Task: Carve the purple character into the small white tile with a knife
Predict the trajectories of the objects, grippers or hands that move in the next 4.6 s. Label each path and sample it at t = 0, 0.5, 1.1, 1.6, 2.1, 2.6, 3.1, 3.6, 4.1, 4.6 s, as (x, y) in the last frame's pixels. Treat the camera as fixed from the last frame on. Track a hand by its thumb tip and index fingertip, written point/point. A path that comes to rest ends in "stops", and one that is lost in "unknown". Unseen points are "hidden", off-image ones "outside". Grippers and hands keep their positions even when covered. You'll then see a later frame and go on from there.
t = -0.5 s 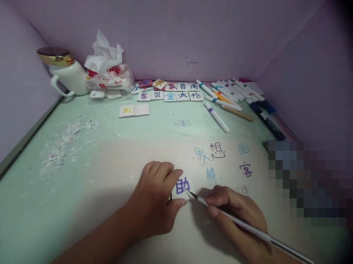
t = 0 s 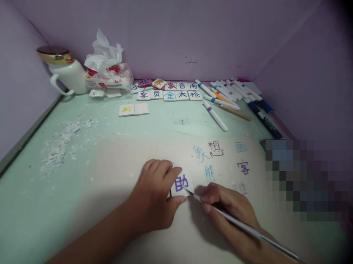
small white tile with purple 助 character: (181, 183) (181, 184) (182, 184) (182, 183) (182, 183) (181, 184) (183, 185) (186, 186) stops
silver metal craft knife: (240, 224) (240, 229) (244, 227) (244, 227) (247, 226) (235, 227) (257, 203) (241, 182) (240, 191) (241, 185)
left hand: (180, 194)/(182, 175) (180, 195)/(184, 174) (180, 195)/(182, 174) (180, 194)/(182, 174) (180, 194)/(182, 174) (181, 195)/(182, 174) (183, 198)/(184, 178) (182, 201)/(190, 177) (184, 200)/(191, 177) (183, 196)/(189, 179)
right hand: (206, 202)/(208, 211) (208, 207)/(207, 213) (211, 203)/(212, 212) (215, 204)/(213, 212) (214, 202)/(211, 208) (210, 207)/(204, 206) (223, 195)/(213, 191) (219, 184)/(212, 190) (207, 189)/(205, 195) (211, 182)/(211, 193)

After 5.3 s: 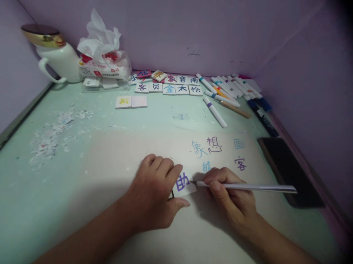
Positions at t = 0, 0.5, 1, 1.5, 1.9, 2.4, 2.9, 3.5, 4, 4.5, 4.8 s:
silver metal craft knife: (243, 186) (241, 189) (238, 183) (233, 178) (240, 178) (244, 199) (239, 205) (240, 208) (240, 212) (249, 195) (238, 177)
left hand: (186, 201)/(182, 175) (184, 198)/(182, 176) (185, 197)/(182, 175) (185, 197)/(182, 175) (194, 217)/(186, 169) (189, 204)/(181, 180) (188, 198)/(177, 186) (184, 194)/(178, 184) (181, 194)/(178, 183) (191, 201)/(179, 185) (175, 199)/(189, 173)
right hand: (211, 182)/(207, 188) (207, 182)/(205, 189) (209, 180)/(207, 189) (208, 178)/(207, 188) (213, 175)/(210, 184) (207, 192)/(204, 194) (202, 191)/(199, 197) (203, 191)/(202, 201) (203, 194)/(203, 204) (217, 186)/(210, 191) (217, 176)/(210, 183)

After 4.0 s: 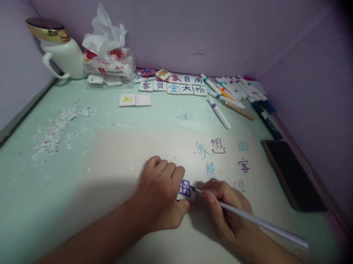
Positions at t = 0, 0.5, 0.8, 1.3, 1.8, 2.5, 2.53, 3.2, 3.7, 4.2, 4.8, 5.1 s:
small white tile with purple 助 character: (185, 189) (186, 189) (187, 185) (186, 184) (186, 185) (187, 185) (187, 185) (184, 175) (182, 175) stops
silver metal craft knife: (246, 216) (256, 198) (244, 180) (237, 175) (233, 172) (235, 175) (235, 175) (212, 161) (209, 157) stops
wooden-handled carving gouge: (234, 108) (234, 108) (234, 108) (234, 108) (234, 108) (234, 108) (234, 108) (234, 108) (235, 108) (258, 112) (216, 171) (217, 195)
left hand: (184, 194)/(181, 184) (194, 202)/(182, 186) (179, 200)/(192, 174) (184, 194)/(192, 177) (184, 194)/(194, 180) (185, 194)/(194, 180) (185, 194)/(193, 180) (171, 180)/(190, 166) (177, 182)/(187, 163) (176, 189)/(185, 164) (170, 191)/(183, 166) (173, 190)/(182, 167)
right hand: (208, 195)/(208, 206) (222, 188)/(216, 193) (222, 178)/(214, 185) (214, 175)/(210, 183) (212, 173)/(210, 185) (212, 174)/(211, 186) (212, 175)/(210, 186) (214, 164)/(201, 144) (253, 109)/(248, 108) (262, 118)/(260, 117) (229, 177)/(208, 168) (223, 196)/(212, 195)

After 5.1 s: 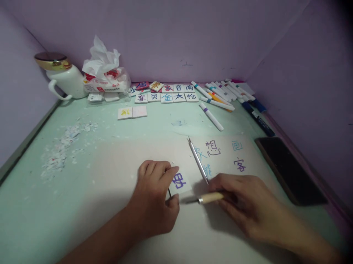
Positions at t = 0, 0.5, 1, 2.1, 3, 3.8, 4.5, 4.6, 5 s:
wooden-handled carving gouge: (216, 197) (213, 182) (212, 190) (213, 186) (210, 185) (207, 189) (216, 186) (215, 186) (211, 184)
left hand: (172, 194)/(179, 172) (176, 194)/(180, 172) (178, 195)/(180, 175) (178, 197)/(182, 178) (178, 194)/(180, 175) (181, 191)/(180, 174) (179, 193)/(181, 174) stops
right hand: (219, 197)/(209, 197) (211, 184)/(203, 179) (221, 193)/(201, 185) (215, 185)/(199, 188) (207, 184)/(198, 188) (203, 188)/(196, 189) (217, 186)/(206, 185) unknown

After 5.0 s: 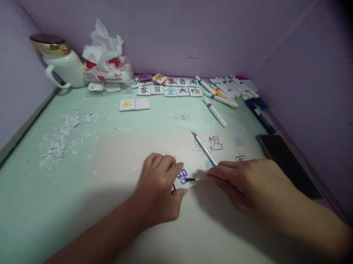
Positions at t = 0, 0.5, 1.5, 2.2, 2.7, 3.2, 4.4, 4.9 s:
wooden-handled carving gouge: (213, 177) (212, 178) (213, 183) (219, 166) (214, 180) (212, 178) (212, 185) (227, 172)
left hand: (181, 188)/(185, 169) (181, 187)/(185, 169) (181, 185)/(185, 167) (181, 186)/(184, 168) (181, 187)/(185, 167) (181, 187)/(185, 168) (182, 184)/(186, 167) (193, 194)/(183, 164)
right hand: (216, 176)/(209, 179) (212, 177)/(214, 184) (212, 183)/(200, 184) (212, 164)/(205, 168) (218, 181)/(208, 180) (215, 180)/(212, 183) (208, 182)/(200, 185) (225, 164)/(218, 175)

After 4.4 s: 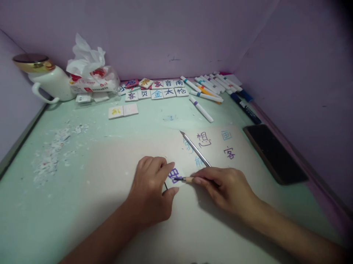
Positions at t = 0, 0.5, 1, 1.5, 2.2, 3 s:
small white tile with purple 助 character: (174, 176) (175, 179) (176, 180) (175, 182) (174, 181) (175, 188)
wooden-handled carving gouge: (202, 181) (214, 166) (218, 160) (217, 162) (210, 179) (207, 192)
left hand: (173, 184)/(175, 167) (184, 192)/(172, 164) (170, 193)/(180, 168) (176, 196)/(177, 169) (174, 190)/(175, 173) (188, 201)/(174, 176)
right hand: (197, 178)/(192, 182) (210, 159)/(206, 170) (216, 152)/(212, 166) (215, 153)/(210, 166) (210, 178)/(200, 175) (215, 196)/(202, 195)

